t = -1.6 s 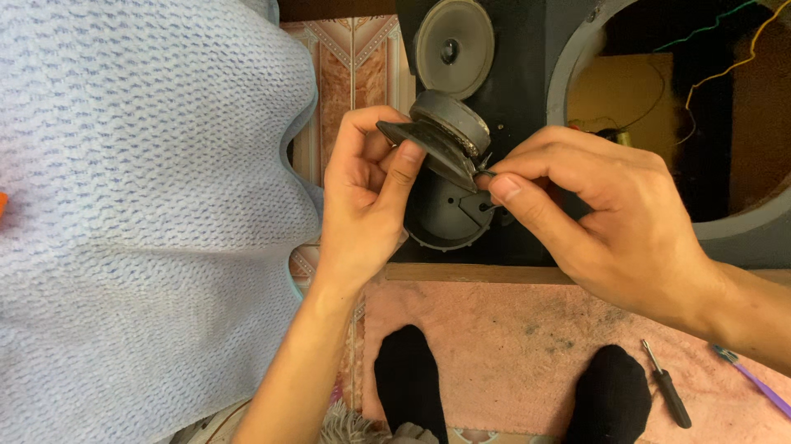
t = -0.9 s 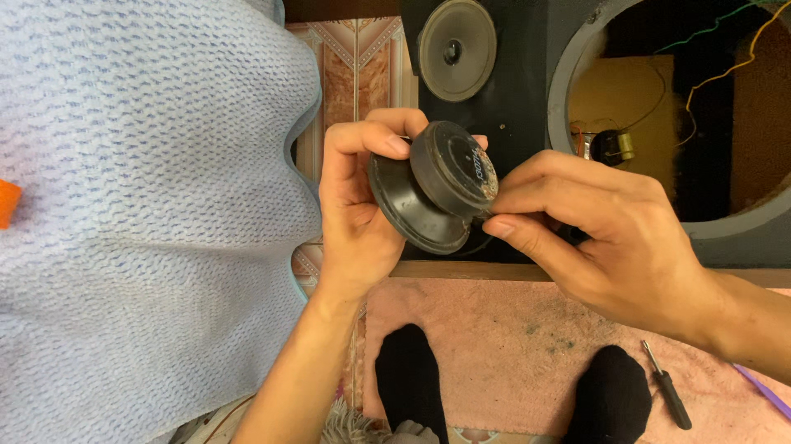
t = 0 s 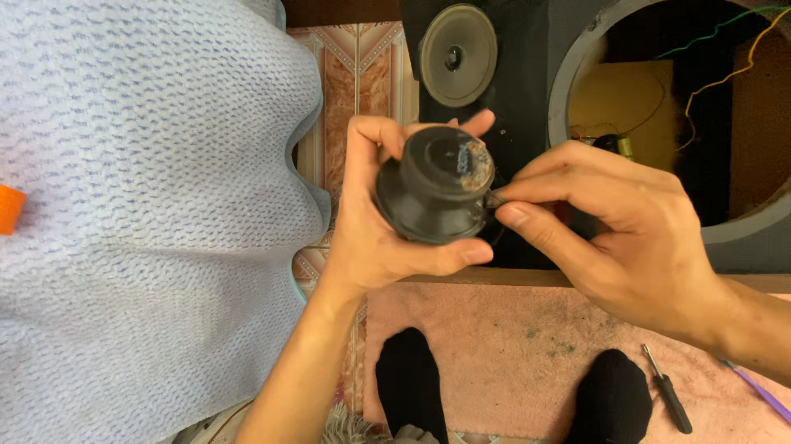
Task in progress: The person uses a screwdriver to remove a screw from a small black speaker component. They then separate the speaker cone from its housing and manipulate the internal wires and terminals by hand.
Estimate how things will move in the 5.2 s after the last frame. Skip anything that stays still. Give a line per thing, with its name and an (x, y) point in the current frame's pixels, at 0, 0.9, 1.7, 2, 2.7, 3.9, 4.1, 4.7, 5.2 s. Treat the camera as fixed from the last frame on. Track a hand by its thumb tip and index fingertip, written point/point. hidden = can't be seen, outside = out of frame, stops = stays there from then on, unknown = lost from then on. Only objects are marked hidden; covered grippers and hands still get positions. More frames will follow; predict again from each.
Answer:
small black speaker driver with numbered magnet: (438, 183) (434, 205) (440, 200) (445, 220) (463, 241) (440, 210) (437, 205) (440, 191) (447, 196)
left hand: (482, 253)/(409, 159) (471, 217)/(430, 164) (488, 224)/(436, 157) (470, 217)/(448, 182) (485, 235)/(491, 202) (486, 240)/(431, 169) (495, 262)/(425, 156) (495, 243)/(452, 131) (504, 231)/(462, 126)
right hand: (503, 212)/(498, 200) (508, 225)/(506, 219) (519, 212)/(519, 212) (518, 218)/(514, 215) (518, 213)/(509, 204) (525, 209)/(504, 201) (512, 222)/(499, 206) (513, 204)/(504, 196) (507, 209)/(507, 204)

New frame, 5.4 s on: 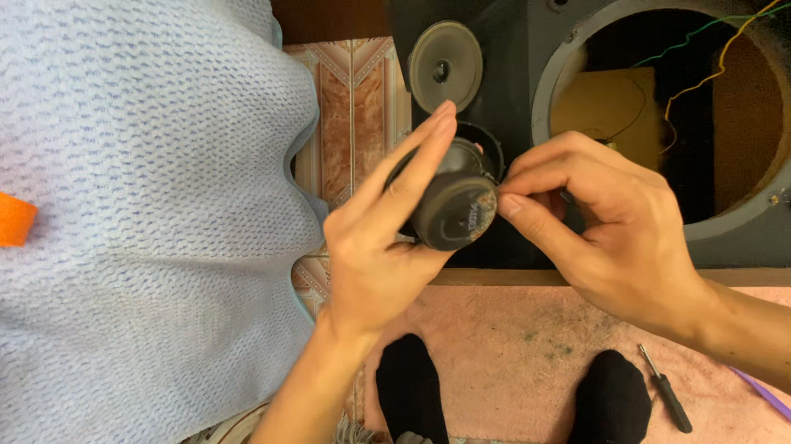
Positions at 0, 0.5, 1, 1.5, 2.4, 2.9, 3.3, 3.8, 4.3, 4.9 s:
small black speaker driver with numbered magnet: (451, 200) (474, 233) (450, 226) (440, 223) (411, 179) (410, 181) (414, 188) (413, 204) (436, 243) (444, 252)
left hand: (480, 197)/(450, 130) (473, 218)/(486, 184) (439, 209)/(485, 191) (470, 221)/(467, 195) (458, 207)/(417, 130) (465, 193)/(402, 121) (470, 201)/(405, 126) (467, 233)/(346, 114) (497, 281)/(472, 177) (493, 264)/(491, 204)
right hand: (502, 201)/(502, 199) (512, 198)/(512, 202) (519, 188)/(516, 195) (517, 190)/(514, 198) (480, 180)/(479, 193) (474, 171)/(468, 175) (478, 178)/(473, 189) (478, 196)/(475, 205) (485, 214)/(467, 212) (486, 218)/(479, 235)

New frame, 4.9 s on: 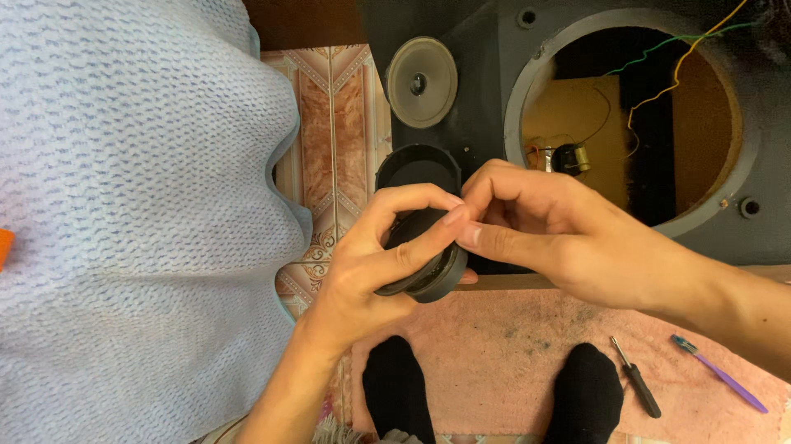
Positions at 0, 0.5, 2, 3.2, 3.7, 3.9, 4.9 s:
small black speaker driver with numbered magnet: (424, 261) (421, 259) (395, 240) (371, 210) (383, 198) (389, 193) (378, 195)
left hand: (471, 271)/(467, 216) (473, 276)/(451, 206) (417, 250)/(433, 210) (403, 259)/(398, 162) (369, 218)/(406, 153) (352, 180)/(411, 148) (375, 217)/(397, 137)
right hand: (463, 228)/(457, 245) (457, 229)/(452, 246) (446, 205)/(442, 210) (427, 207)/(467, 201) (439, 205)/(473, 206) (437, 199)/(463, 197) (437, 201)/(437, 207)

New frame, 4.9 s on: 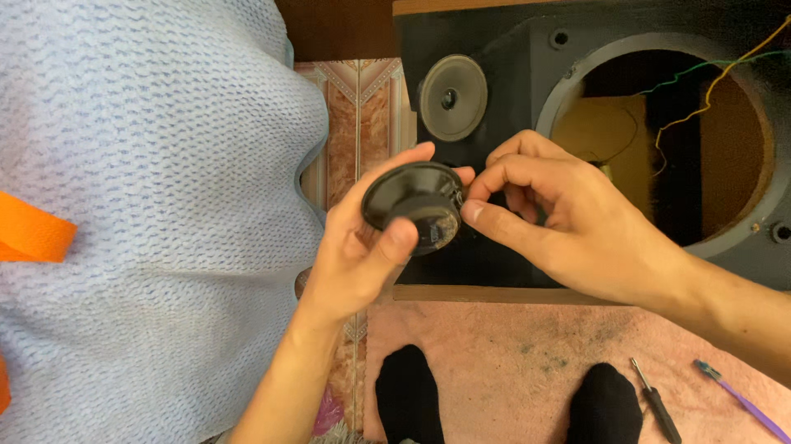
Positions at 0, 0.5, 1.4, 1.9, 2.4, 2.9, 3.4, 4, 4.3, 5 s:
small black speaker driver with numbered magnet: (415, 206) (439, 236) (431, 232) (429, 230) (380, 195) (367, 207) (383, 212) (354, 196) (362, 196) (381, 217)
black plastic cup housing: (462, 183) (462, 183) (462, 183) (462, 183) (462, 183) (462, 183) (446, 228) (404, 216) (394, 213) (408, 216)
left hand: (415, 227)/(434, 151) (462, 288)/(467, 190) (437, 271)/(447, 178) (422, 228)/(449, 175) (340, 161)/(402, 169) (328, 171)/(389, 182) (389, 191)/(398, 183) (375, 197)/(364, 166) (375, 196)/(371, 174) (379, 221)/(397, 204)
right hand: (468, 214)/(467, 219) (478, 221)/(477, 225) (476, 223)/(480, 231) (486, 226)/(499, 234) (537, 177)/(514, 172) (437, 277)/(424, 135) (444, 273)/(424, 140) (409, 265)/(379, 139) (398, 258)/(371, 149) (506, 264)/(482, 208)

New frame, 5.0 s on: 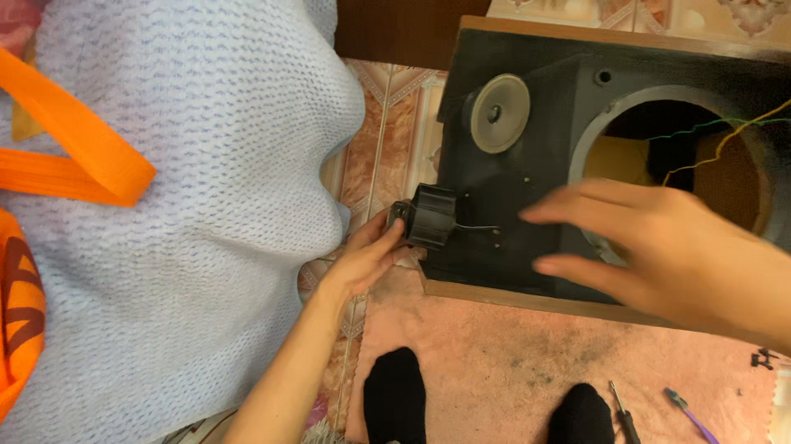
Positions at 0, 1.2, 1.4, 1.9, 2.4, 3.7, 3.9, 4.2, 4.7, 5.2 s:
small black speaker driver with numbered magnet: (400, 218) (402, 215) (405, 213) (381, 210) (364, 193) (354, 209) (364, 209) (359, 208) (372, 215) (394, 225)
left hand: (399, 222)/(415, 208) (382, 203)/(409, 204) (384, 200)/(396, 189) (390, 227)/(372, 176) (378, 216)/(350, 157) (392, 227)/(356, 162) (405, 243)/(368, 172) (375, 227)/(364, 167) (349, 182)/(373, 190) (381, 204)/(401, 212)
right hand: (545, 274)/(526, 220) (718, 322)/(712, 288) (633, 309)/(617, 266) (434, 269)/(438, 174) (432, 259)/(427, 176) (465, 216)/(436, 171) (461, 227)/(432, 183) (464, 223)/(439, 184) (441, 237)/(440, 191) (533, 249)/(515, 216)

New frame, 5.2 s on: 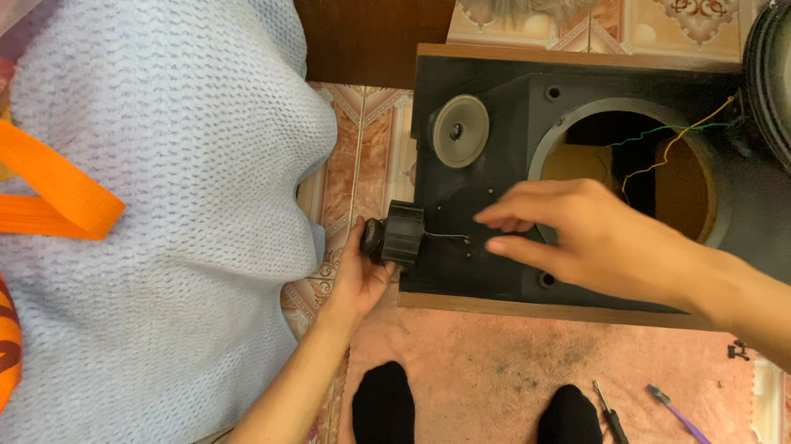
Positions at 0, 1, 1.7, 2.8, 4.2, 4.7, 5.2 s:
small black speaker driver with numbered magnet: (373, 238) hidden hidden (705, 301) stops
black-handled screwdriver: (612, 417) (612, 417) hidden outside outside outside hidden
black speaker cabinet with wooden sides: (618, 191) (618, 191) (618, 191) (618, 191) (661, 129) (658, 124) (723, 108)
left hand: (361, 218)/(382, 225) (485, 126)/(467, 120) (452, 96)/(448, 119) (401, 118)/(410, 106) (453, 169)/(439, 166) (545, 296)/(535, 280) (584, 242)/(605, 207)
right hand: (495, 254)/(478, 224) (596, 435)/(615, 425) unknown

